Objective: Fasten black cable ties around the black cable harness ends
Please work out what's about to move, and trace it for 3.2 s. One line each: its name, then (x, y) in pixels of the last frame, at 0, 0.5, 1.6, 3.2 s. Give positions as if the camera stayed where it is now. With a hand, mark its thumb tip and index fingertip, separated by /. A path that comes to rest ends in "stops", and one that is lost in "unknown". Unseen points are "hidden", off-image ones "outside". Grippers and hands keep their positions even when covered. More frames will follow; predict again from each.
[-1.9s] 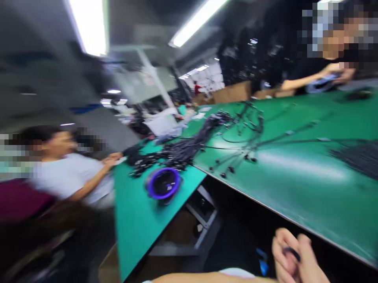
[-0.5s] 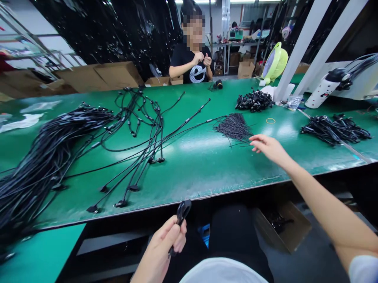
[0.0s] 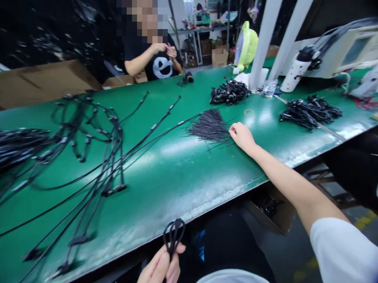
black cable harness: (152, 266) (164, 246) outside outside
thin black cable tie: (228, 131) (193, 214) hidden hidden
right hand: (231, 131)/(231, 132) (202, 202)/(200, 203) outside outside

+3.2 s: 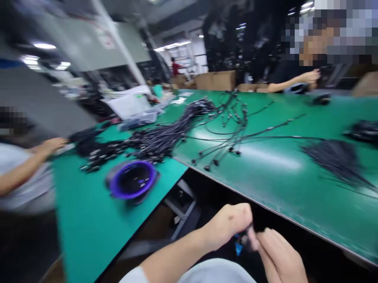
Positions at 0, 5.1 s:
black cable harness: (248, 137) (281, 151)
left hand: (258, 222)/(259, 240) (240, 175)/(246, 182)

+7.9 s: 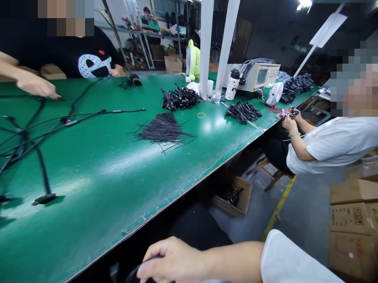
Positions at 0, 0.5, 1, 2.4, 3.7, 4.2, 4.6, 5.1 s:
black cable harness: (144, 267) outside outside outside outside (86, 272) outside outside
thin black cable tie: hidden hidden hidden (181, 126) hidden hidden outside outside
right hand: (132, 282)/(144, 274) (134, 272)/outside (123, 239)/(126, 261) (182, 127)/(183, 125) outside outside outside outside

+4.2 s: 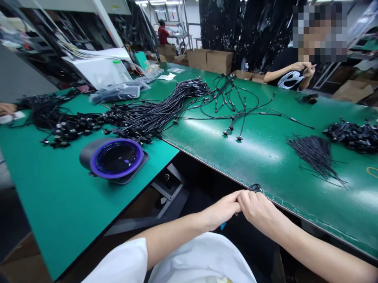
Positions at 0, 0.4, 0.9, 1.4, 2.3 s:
black cable harness: (250, 193) (260, 196) (244, 220) (261, 213) (257, 197)
thin black cable tie: hidden (253, 202) (253, 221) (264, 217) hidden
left hand: (242, 212)/(251, 201) (249, 208)/(257, 188) (247, 217)/(244, 227) (253, 238)/(258, 246) (253, 206)/(253, 186)
right hand: (251, 204)/(249, 204) (257, 205)/(252, 203) (262, 226)/(253, 225) (273, 222)/(265, 225) (259, 209)/(263, 195)

